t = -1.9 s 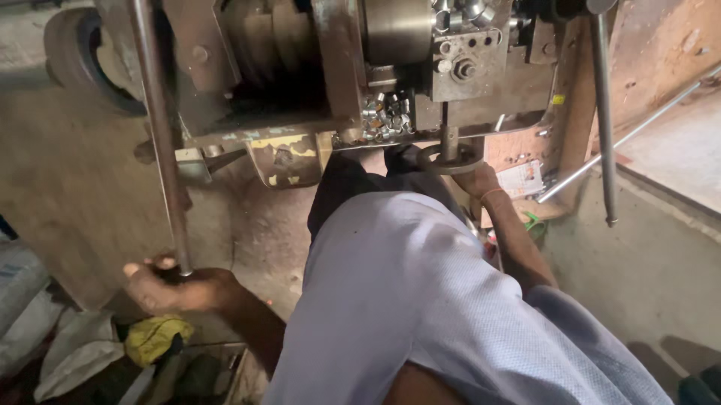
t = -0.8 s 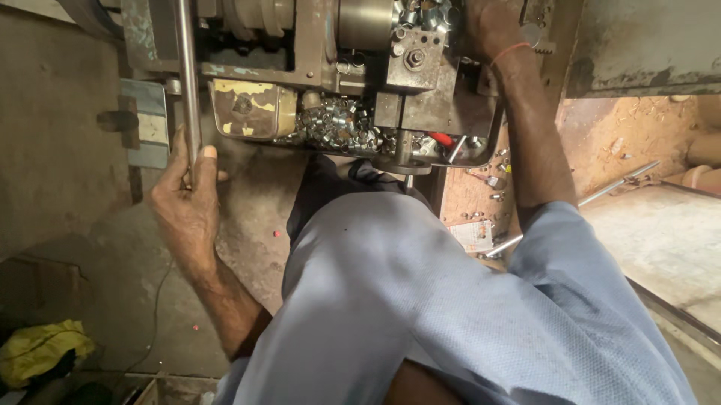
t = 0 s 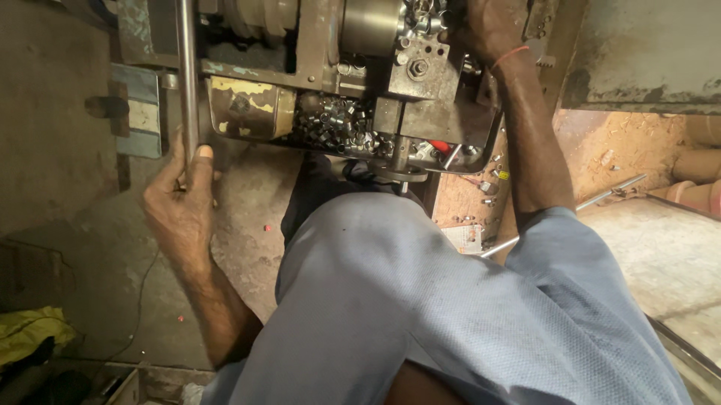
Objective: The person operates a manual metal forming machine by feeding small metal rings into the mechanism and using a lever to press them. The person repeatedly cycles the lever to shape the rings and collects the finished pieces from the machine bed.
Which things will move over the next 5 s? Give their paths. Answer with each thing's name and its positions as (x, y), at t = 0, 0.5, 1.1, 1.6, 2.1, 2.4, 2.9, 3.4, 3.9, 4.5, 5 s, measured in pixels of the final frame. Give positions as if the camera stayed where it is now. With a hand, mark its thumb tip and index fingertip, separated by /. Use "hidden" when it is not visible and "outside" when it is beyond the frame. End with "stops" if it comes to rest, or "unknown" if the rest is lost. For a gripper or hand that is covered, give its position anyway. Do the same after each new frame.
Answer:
long steel lever: (188, 62) (187, 59) (186, 59) (182, 53) (167, 42) (166, 35) (172, 42) (177, 58) (168, 50) (154, 43) (143, 27)
metal handwheel: (398, 173) (398, 173) (398, 173) (398, 173) (398, 173) (398, 173) (398, 173) (397, 169) (393, 158) stops
left hand: (207, 149)/(180, 127) (205, 150)/(180, 124) (205, 150)/(179, 128) (202, 149)/(177, 123) (194, 150)/(169, 128) (195, 150)/(173, 130) (195, 149)/(172, 127) (197, 149)/(174, 127) (180, 149)/(168, 130) (171, 157)/(167, 132) (168, 155)/(162, 131)
right hand: (458, 29)/(453, 9) (451, 25)/(442, 7) (426, 6)/(429, 9) (424, 10)/(422, 10) (418, 10)/(414, 9) (409, 9)/(413, 7) outside (357, 159)/(362, 157) (335, 121)/(335, 91) (332, 83)/(341, 54) (345, 60)/(331, 30)

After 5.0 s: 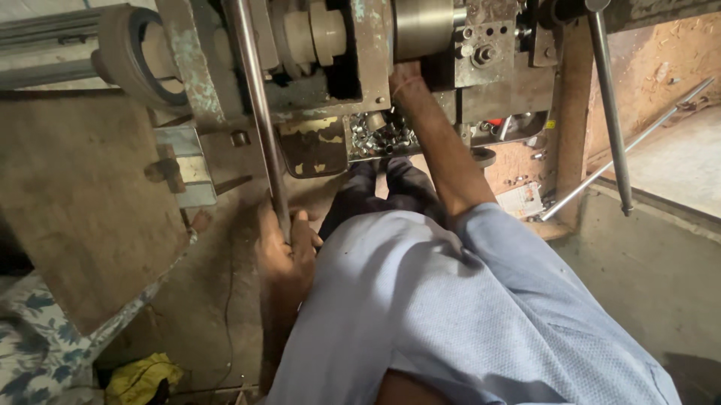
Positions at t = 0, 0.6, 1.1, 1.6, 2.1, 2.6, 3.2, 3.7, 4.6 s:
long steel lever: (259, 107) (255, 103) (256, 91) stops
steel lever with round hub: (609, 107) (609, 107) (609, 107) (612, 97) (640, 70) (616, 79) (546, 95) (535, 96) (541, 93)
left hand: (305, 214)/(289, 193) (305, 209)/(291, 174) (352, 226)/(357, 189) (410, 227)/(421, 217) (442, 213)/(447, 215) (470, 199)/(473, 197) (609, 292)/(616, 281) outside outside
right hand: (393, 71)/(376, 46) (394, 76)/(388, 57) (604, 83)/(641, 79) (585, 88)/(579, 110) (611, 69)/(595, 81) (590, 91)/(581, 103) (532, 103)/(528, 105) (525, 102)/(523, 106) (534, 103)/(528, 105)

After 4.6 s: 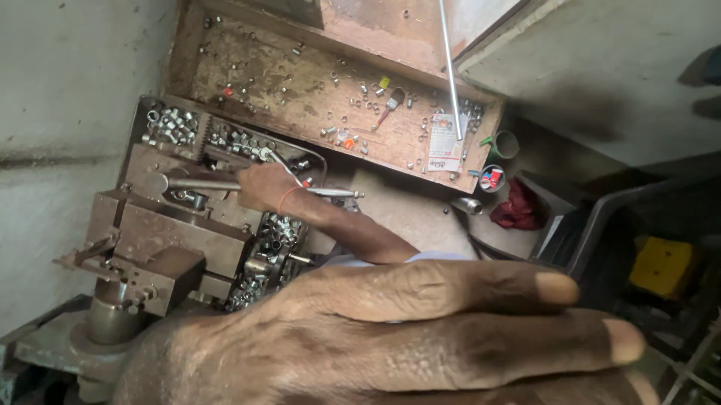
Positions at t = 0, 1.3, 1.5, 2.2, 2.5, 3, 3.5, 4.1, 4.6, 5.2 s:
steel lever with round hub: (239, 186) (260, 148) (256, 141) (278, 107) (276, 108) (257, 144) (278, 134) stops
metal handwheel: (282, 268) (282, 268) (282, 268) (282, 268) (282, 268) (282, 268) (297, 232) (294, 239) (289, 238) (299, 227)
left hand: (497, 353)/(505, 296) outside outside outside outside outside outside outside outside outside
right hand: (246, 194)/(254, 187) (252, 172)/(257, 153) (246, 167)/(251, 152) (243, 139)/(260, 129) (238, 140)/(255, 132) (221, 187)/(200, 164) (317, 225)/(317, 222) (313, 241)/(326, 250) (293, 257)/(285, 254) (294, 260)/(296, 248)

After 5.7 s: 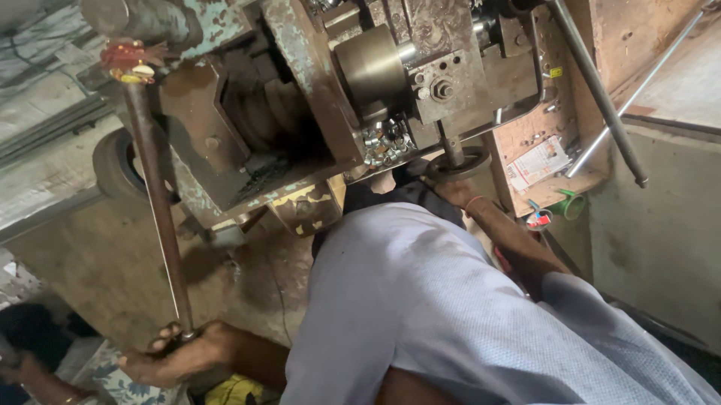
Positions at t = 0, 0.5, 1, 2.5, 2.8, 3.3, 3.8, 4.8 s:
left hand: (119, 368)/(115, 349) (117, 365)/(117, 348) (127, 364)/(118, 348) (125, 365)/(114, 364) (124, 370)/(122, 358) (121, 372)/(123, 357) (120, 372)/(124, 353) (130, 372)/(114, 360)
right hand: (420, 181)/(425, 174) (439, 192)/(433, 194) (449, 188)/(445, 194) (470, 185)/(471, 187) (475, 178)/(474, 177) (475, 180)/(476, 179) (475, 181)/(468, 183) (467, 184)/(461, 171)

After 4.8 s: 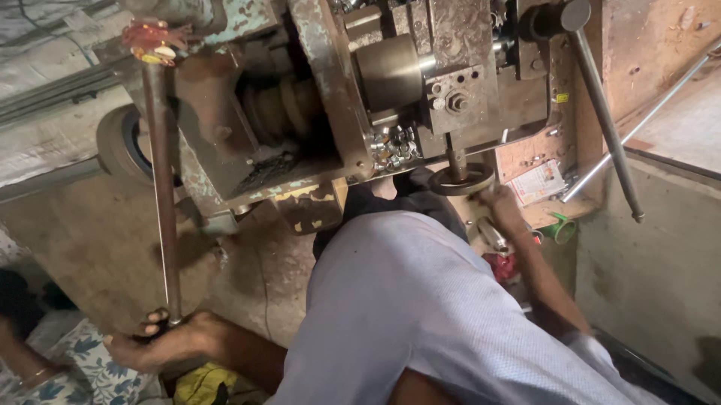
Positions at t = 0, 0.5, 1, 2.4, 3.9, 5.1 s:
left hand: (122, 352)/(104, 337) (115, 341)/(111, 323) (115, 338)/(118, 321) (114, 344)/(125, 325) (118, 348)/(113, 330) (110, 351)/(109, 328)
right hand: (471, 195)/(466, 182) (496, 172)/(471, 180) (513, 164)/(488, 194) (475, 189)/(469, 177) (470, 193)/(463, 197) (496, 175)/(470, 186)

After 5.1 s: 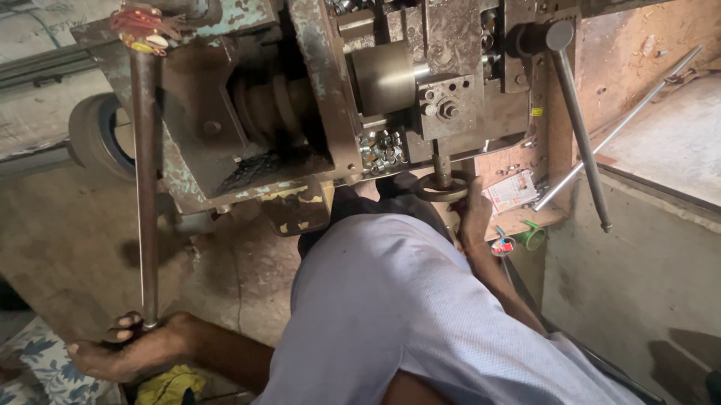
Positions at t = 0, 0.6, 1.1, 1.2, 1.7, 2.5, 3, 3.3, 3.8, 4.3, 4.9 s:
left hand: (76, 355)/(75, 330) (89, 354)/(84, 332) (84, 354)/(87, 332) (119, 340)/(91, 349) (82, 358)/(90, 336) (81, 358)/(86, 335) (78, 360)/(96, 337) (94, 357)/(94, 345) (78, 361)/(77, 337) (75, 358)/(81, 337) (81, 357)/(95, 333)
right hand: (478, 180)/(453, 190) (435, 196)/(436, 189) (420, 207)/(422, 208) (424, 192)/(426, 192) (459, 193)/(454, 182) (495, 172)/(471, 201) (450, 188)/(449, 180) (422, 201)/(422, 196) (453, 205)/(445, 201) (476, 183)/(453, 188) (450, 199)/(442, 204)

